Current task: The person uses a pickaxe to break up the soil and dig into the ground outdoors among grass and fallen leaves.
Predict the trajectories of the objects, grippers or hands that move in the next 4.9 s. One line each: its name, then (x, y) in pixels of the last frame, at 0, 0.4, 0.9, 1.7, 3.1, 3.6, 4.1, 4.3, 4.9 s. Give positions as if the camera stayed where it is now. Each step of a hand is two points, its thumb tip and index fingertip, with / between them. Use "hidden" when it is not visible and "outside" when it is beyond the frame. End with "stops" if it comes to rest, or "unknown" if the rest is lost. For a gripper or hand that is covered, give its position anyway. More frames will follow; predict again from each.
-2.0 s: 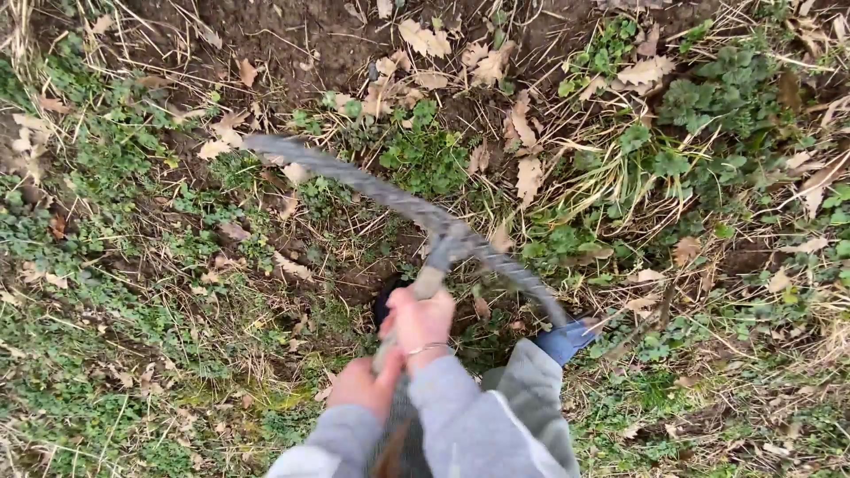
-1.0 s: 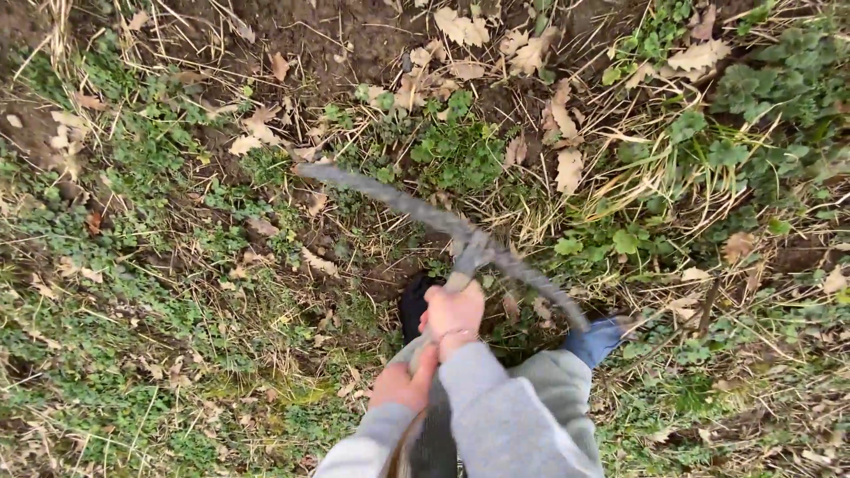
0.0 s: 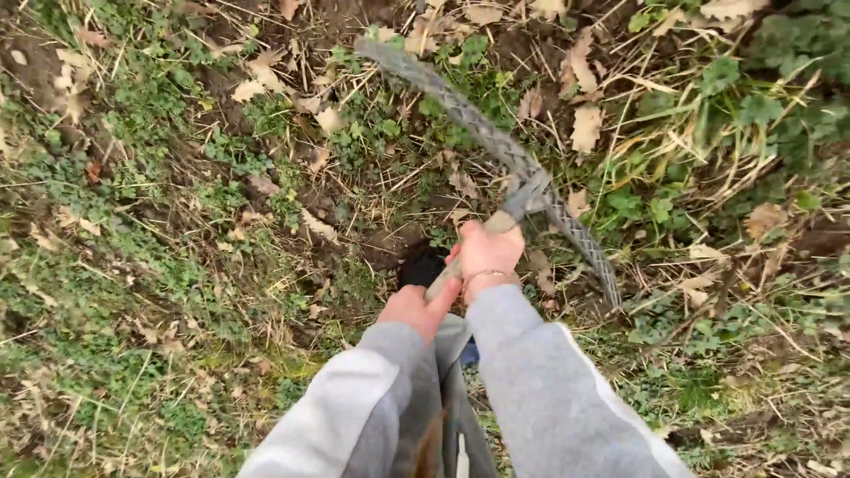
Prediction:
gray pickaxe-like rake with wooden handle: (523, 199) (667, 159) (524, 184) (369, 239) (487, 298) (485, 337) (484, 331) (421, 336) (442, 313)
left hand: (459, 281)/(434, 308) (554, 257)/(508, 269) (455, 259)/(430, 270) (298, 287)/(297, 301) (417, 329)/(403, 339) (420, 371)/(401, 376) (428, 356)/(408, 366) (366, 378)/(341, 390) (382, 350)/(368, 357)
right hand: (463, 231)/(478, 226) (574, 181)/(595, 175) (475, 200)/(492, 191) (345, 250)/(354, 247) (457, 286)/(473, 285) (451, 324)/(458, 324) (458, 319)/(445, 323) (377, 344)/(388, 335) (409, 310)/(419, 305)

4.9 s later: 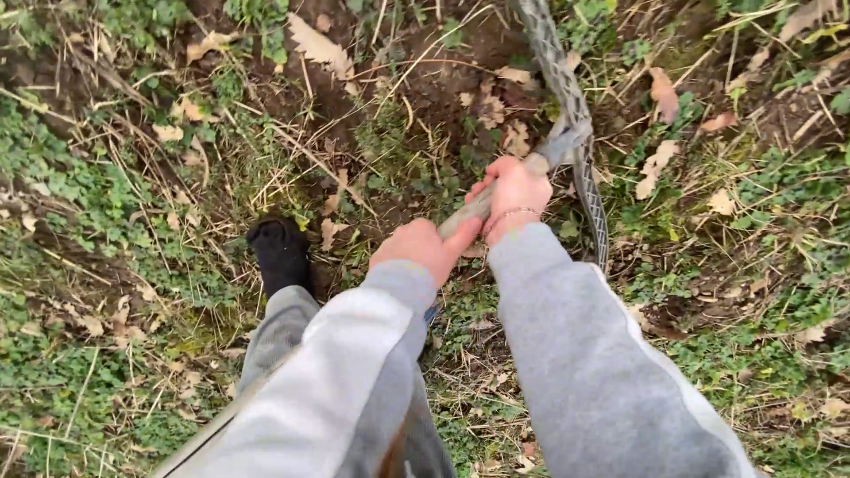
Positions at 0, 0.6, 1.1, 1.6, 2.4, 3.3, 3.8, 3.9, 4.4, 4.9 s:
gray pickaxe-like rake with wooden handle: (558, 146) (384, 244) (350, 111) (187, 241) outside outside outside outside outside outside
left hand: (472, 216)/(437, 252) (327, 339)/(306, 375) (273, 215)/(282, 251) (137, 326)/(156, 357) outside/(36, 251) outside outside outside outside outside
right hand: (485, 175)/(497, 168) (331, 285)/(346, 288) (314, 161)/(328, 155) (170, 284)/(185, 279) (40, 170)/(68, 139) outside/(28, 214) outside outside outside outside

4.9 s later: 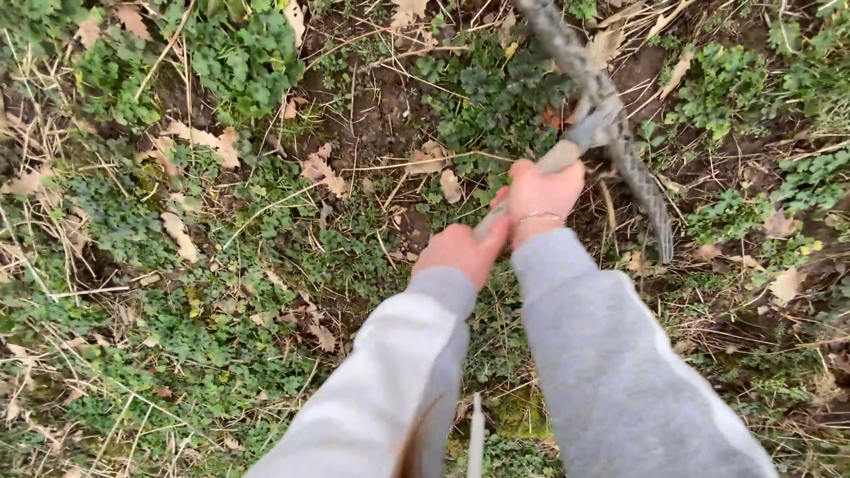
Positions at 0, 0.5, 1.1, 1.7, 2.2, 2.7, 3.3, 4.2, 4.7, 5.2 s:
gray pickaxe-like rake with wooden handle: (588, 130) (419, 199) (439, 52) (294, 102) (164, 27) (218, 270) (214, 115) (234, 236) (274, 255) (267, 278)
left hand: (507, 220)/(480, 257) (363, 300)/(355, 334) (344, 157)/(349, 199) (171, 185)/(198, 242) (117, 136)/(145, 208) (139, 343)/(175, 355) (144, 212)/(191, 255) (180, 318)/(181, 352) (184, 339)/(192, 346) (173, 351)/(185, 354)
right hand: (514, 176)/(543, 160) (372, 249)/(407, 230) (388, 120)/(429, 104) (256, 159)/(317, 147) (197, 101)/(216, 87) (209, 315)/(227, 309) (209, 178)/(240, 159) (197, 274)/(214, 269) (203, 280)/(258, 268) (210, 288)/(267, 276)

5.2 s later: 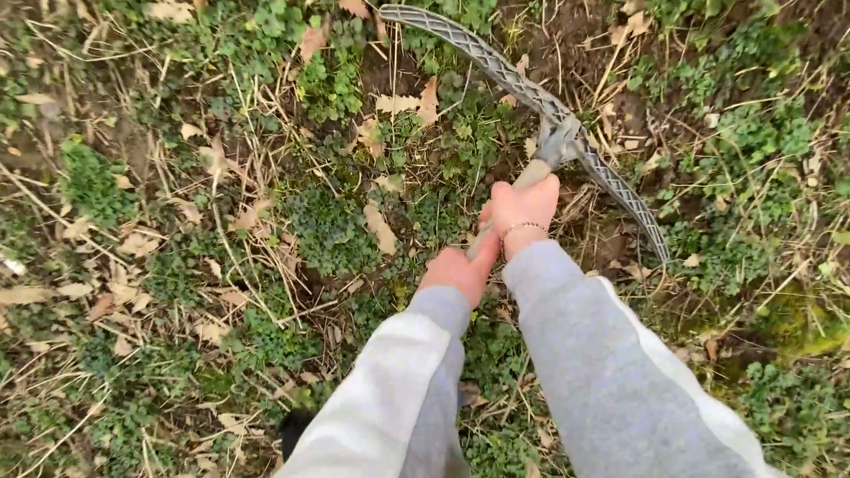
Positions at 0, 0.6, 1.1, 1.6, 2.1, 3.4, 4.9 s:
gray pickaxe-like rake with wooden handle: (554, 147) (413, 250) (361, 316) (440, 286) (421, 305) (306, 370) (315, 436)
left hand: (497, 236)/(478, 273) (377, 315)/(373, 344) (329, 389)/(329, 416) (392, 354)/(386, 376) (374, 372)/(374, 396) (275, 451)/(281, 472) outside
right hand: (481, 200)/(520, 184) (379, 286)/(406, 272) (341, 351)/(361, 335) (408, 317)/(423, 303) (387, 333)/(404, 320) (282, 412)/(296, 397) (284, 467)/(320, 442)

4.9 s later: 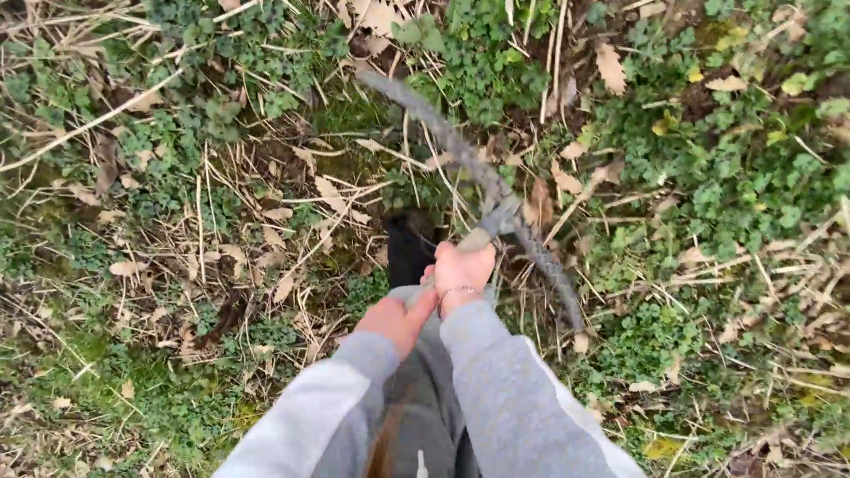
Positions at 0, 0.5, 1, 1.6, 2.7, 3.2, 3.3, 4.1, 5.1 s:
gray pickaxe-like rake with wooden handle: (497, 222) (608, 190) (436, 260) (472, 210) (540, 212) (422, 272) (428, 273) (598, 251) (729, 286)
left hand: (447, 294)/(410, 313) (537, 263)/(500, 283) (384, 324)/(367, 355) (409, 271)/(389, 290) (469, 271)/(452, 290) (369, 339)/(352, 373) (371, 344)/(355, 378) (532, 297)/(495, 321) (661, 320)/(618, 326)
right hand: (432, 252)/(470, 244) (522, 241)/(546, 233) (392, 286)/(409, 277) (418, 248)/(439, 234) (492, 229)/(515, 218) (382, 297)/(401, 285) (387, 301)/(409, 289) (537, 260)/(552, 256) (646, 284)/(654, 279)

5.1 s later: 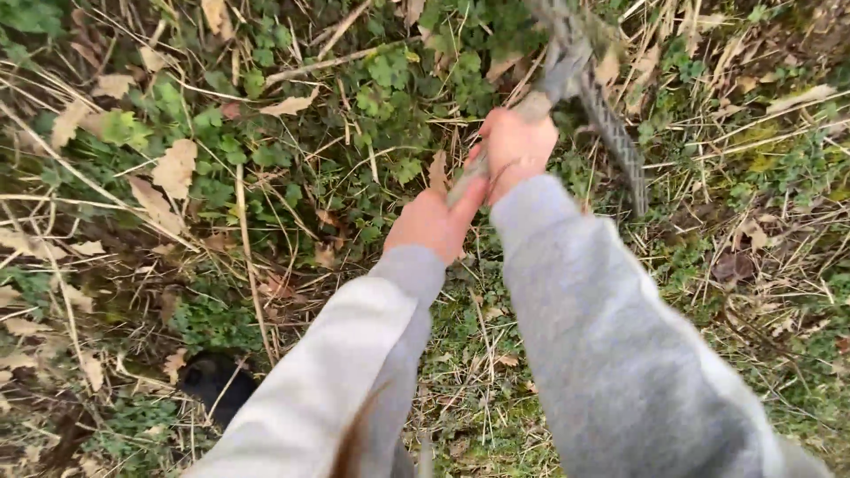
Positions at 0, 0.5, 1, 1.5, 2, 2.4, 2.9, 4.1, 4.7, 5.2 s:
gray pickaxe-like rake with wooden handle: (560, 78) (444, 201) (649, 149) (511, 200) (351, 317) (389, 359) (381, 289) (282, 376) (217, 320) (281, 374)
left hand: (476, 179)/(453, 213) (385, 306)/(363, 333) (560, 222)/(520, 255) (459, 294)/(432, 306) (327, 422)/(319, 427) (347, 450)/(342, 451) (335, 376)/(335, 389) outside (214, 421)/(275, 404) (267, 472)/outside
right hand: (483, 137)/(493, 124) (381, 256)/(394, 244) (562, 171)/(562, 173) (456, 240)/(473, 223) (317, 367)/(326, 343) (341, 402)/(345, 396) (337, 333)/(354, 309) (292, 402)/(300, 389) (241, 332)/(250, 328) (282, 409)/(292, 390)

